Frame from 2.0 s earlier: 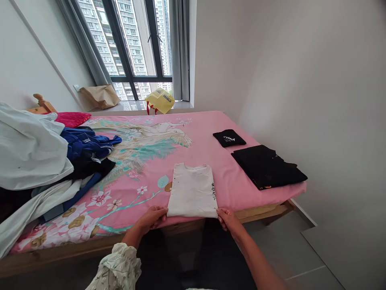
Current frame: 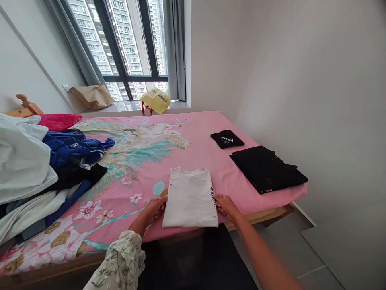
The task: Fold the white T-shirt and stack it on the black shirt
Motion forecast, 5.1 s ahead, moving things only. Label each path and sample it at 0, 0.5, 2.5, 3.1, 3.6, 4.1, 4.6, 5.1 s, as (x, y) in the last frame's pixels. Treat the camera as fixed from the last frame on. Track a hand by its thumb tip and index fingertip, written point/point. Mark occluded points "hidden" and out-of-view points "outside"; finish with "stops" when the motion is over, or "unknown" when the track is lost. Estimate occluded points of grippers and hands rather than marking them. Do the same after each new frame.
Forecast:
left hand: (168, 197)/(162, 206) (171, 190)/(165, 198) unknown
right hand: (213, 195)/(217, 200) (212, 188)/(216, 194) (207, 174)/(209, 177) (202, 174)/(204, 169) (208, 196)/(214, 183) (220, 223)/(219, 223) (213, 221)/(213, 225) (212, 222)/(210, 223)

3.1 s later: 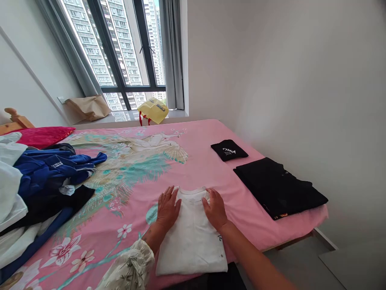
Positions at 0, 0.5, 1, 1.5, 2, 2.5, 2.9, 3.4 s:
left hand: (177, 200)/(175, 191) (181, 240)/(178, 217) (159, 280)/(158, 266) (163, 271)/(157, 281) (164, 277)/(157, 285) (158, 267)/(156, 267) (185, 238)/(188, 220) (190, 239)/(183, 221)
right hand: (205, 199)/(207, 191) (213, 228)/(220, 208) (232, 272)/(230, 269) (223, 270)/(223, 273) (222, 270)/(218, 269) (226, 267)/(226, 265) (202, 239)/(199, 223) (201, 238)/(202, 220)

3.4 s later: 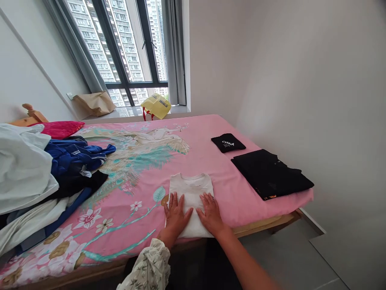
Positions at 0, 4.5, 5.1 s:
white T-shirt: (191, 205) (271, 166) (274, 161)
left hand: (191, 209)/(185, 197) (208, 208)/(204, 192) (208, 207)/(204, 192)
right hand: (200, 209)/(201, 197) (305, 145)/(303, 146) (246, 161)/(242, 156)

